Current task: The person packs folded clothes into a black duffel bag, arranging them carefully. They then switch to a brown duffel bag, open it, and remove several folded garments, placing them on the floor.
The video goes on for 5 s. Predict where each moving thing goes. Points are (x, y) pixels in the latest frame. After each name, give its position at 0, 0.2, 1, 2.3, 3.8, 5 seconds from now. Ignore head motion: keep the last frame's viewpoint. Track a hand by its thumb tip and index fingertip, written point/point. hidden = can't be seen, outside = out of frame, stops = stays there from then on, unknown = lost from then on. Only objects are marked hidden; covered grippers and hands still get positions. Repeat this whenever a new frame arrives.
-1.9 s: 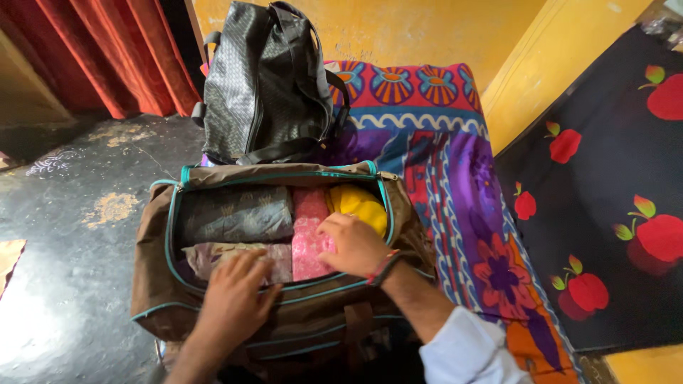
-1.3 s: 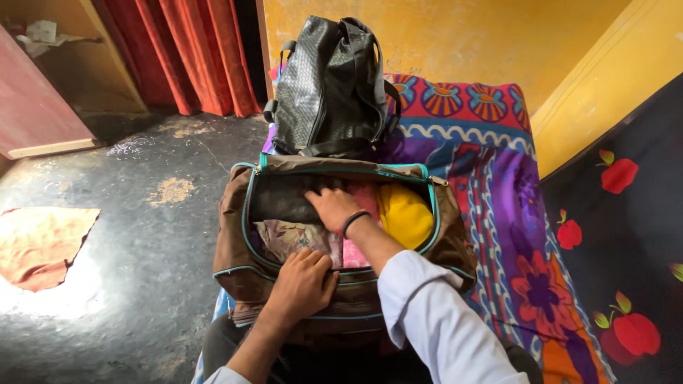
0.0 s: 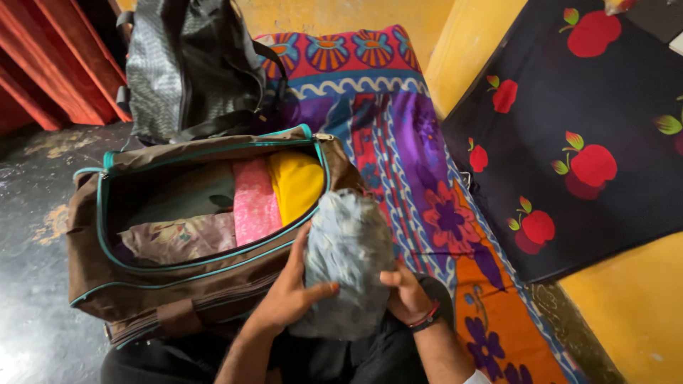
grey-blue folded garment: (348, 265) (366, 291) (398, 242) (388, 231) stops
yellow folded garment: (297, 183) (297, 183) (297, 183) (297, 183) (295, 175) (426, 142)
left hand: (336, 290)/(311, 225) (352, 318)/(334, 242) (336, 354)/(334, 325) (191, 257)/(192, 241) (197, 241)/(189, 211) (198, 252)/(189, 206)
right hand: (384, 280)/(363, 253) (390, 313)/(375, 274) (411, 251)/(406, 234) (258, 264)/(257, 249) (308, 186)/(302, 157) (436, 165)/(436, 137)

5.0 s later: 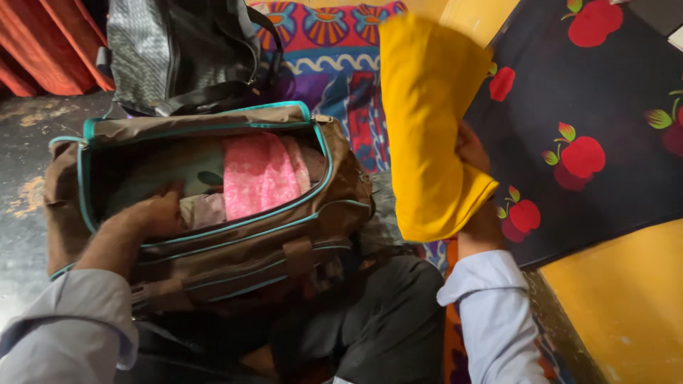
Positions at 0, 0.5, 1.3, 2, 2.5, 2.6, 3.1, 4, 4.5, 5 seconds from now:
yellow folded garment: (429, 128) (379, 209) (385, 209) (385, 209) (385, 209) (385, 209) (385, 209) (385, 209) (385, 209) hidden
pink patterned folded garment: (263, 174) (263, 174) (263, 174) (265, 182) (250, 177) (246, 179) (279, 245) (295, 277) (363, 271) (390, 211)
left hand: (188, 231)/(178, 183) (177, 233)/(165, 179) (183, 228)/(172, 184) (254, 188)/(237, 188) (241, 161)/(231, 141) (234, 162)/(218, 135) (275, 269)/(228, 223) (283, 305)/(225, 246) (338, 338)/(310, 264) (359, 353)/(359, 320)
right hand: (437, 153)/(438, 124) (393, 207)/(388, 198) (265, 184)/(294, 160) (282, 180)/(304, 159) (272, 163)/(280, 146) (272, 163)/(268, 149) (310, 238)/(317, 188) (328, 290)/(325, 248) (380, 279)/(363, 265) (394, 201)/(402, 202)

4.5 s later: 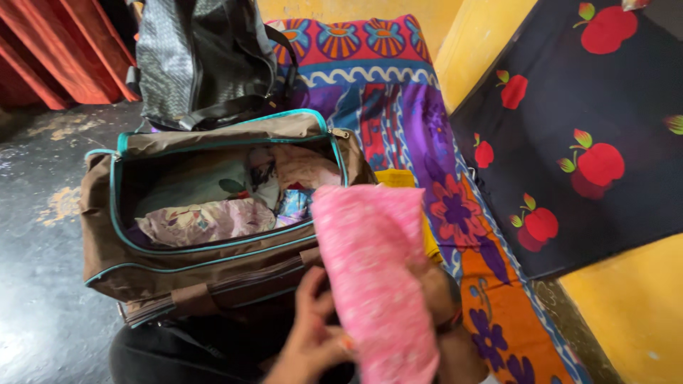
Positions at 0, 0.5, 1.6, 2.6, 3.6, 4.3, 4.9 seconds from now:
pink patterned folded garment: (376, 277) (404, 217) (400, 214) stops
floral and purple folded garment: (206, 221) (206, 221) (206, 221) (202, 228) (279, 144) (278, 224) (278, 205)
left hand: (351, 344)/(324, 271) (375, 360)/(375, 327) (356, 351)/(357, 328) (216, 254)/(196, 222) (243, 168)/(248, 124) (303, 259)/(279, 208) (299, 251)/(260, 200)
right hand: (394, 286)/(377, 271) (409, 207)/(418, 208) (382, 242)/(384, 202) (275, 248)/(275, 217) (300, 232)/(301, 192) (305, 239)/(287, 219) (301, 231)/(298, 194)

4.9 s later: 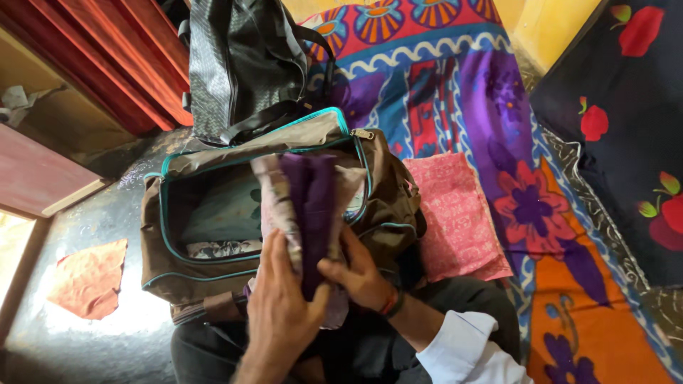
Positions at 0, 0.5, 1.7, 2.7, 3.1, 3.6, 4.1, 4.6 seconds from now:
floral and purple folded garment: (305, 229) (296, 227) (303, 229) (329, 232) (321, 235) (324, 238) (330, 238) (319, 257)
left hand: (324, 280)/(282, 228) (274, 240)/(242, 192) (239, 247)/(231, 175) (314, 220)/(322, 213) (298, 218)/(296, 160) (363, 261)/(351, 181) (301, 268)/(275, 226) (320, 320)/(298, 274)
right hand: (327, 258)/(326, 216) (332, 246)/(331, 207) (362, 258)/(357, 195) (349, 257)/(343, 202) (351, 256)/(345, 202) (366, 246)/(347, 217) (372, 262)/(352, 220) (367, 289)/(368, 240)

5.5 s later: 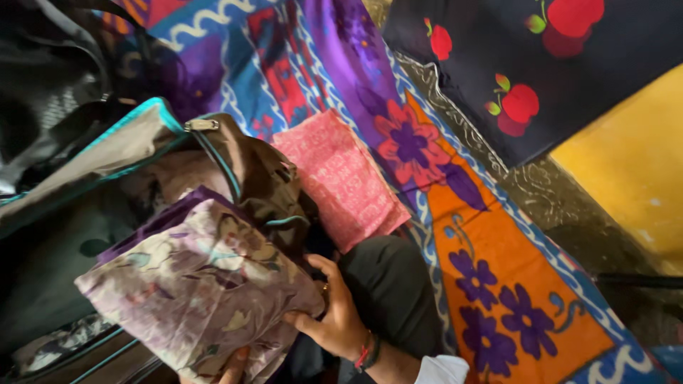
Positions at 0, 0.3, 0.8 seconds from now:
floral and purple folded garment: (203, 286) (204, 287) (303, 298)
left hand: (241, 325)/(188, 306) (290, 316)/(229, 297) (342, 294)/(275, 258)
right hand: (289, 317)/(307, 260) (303, 324)/(299, 280) (390, 352)/(393, 292)

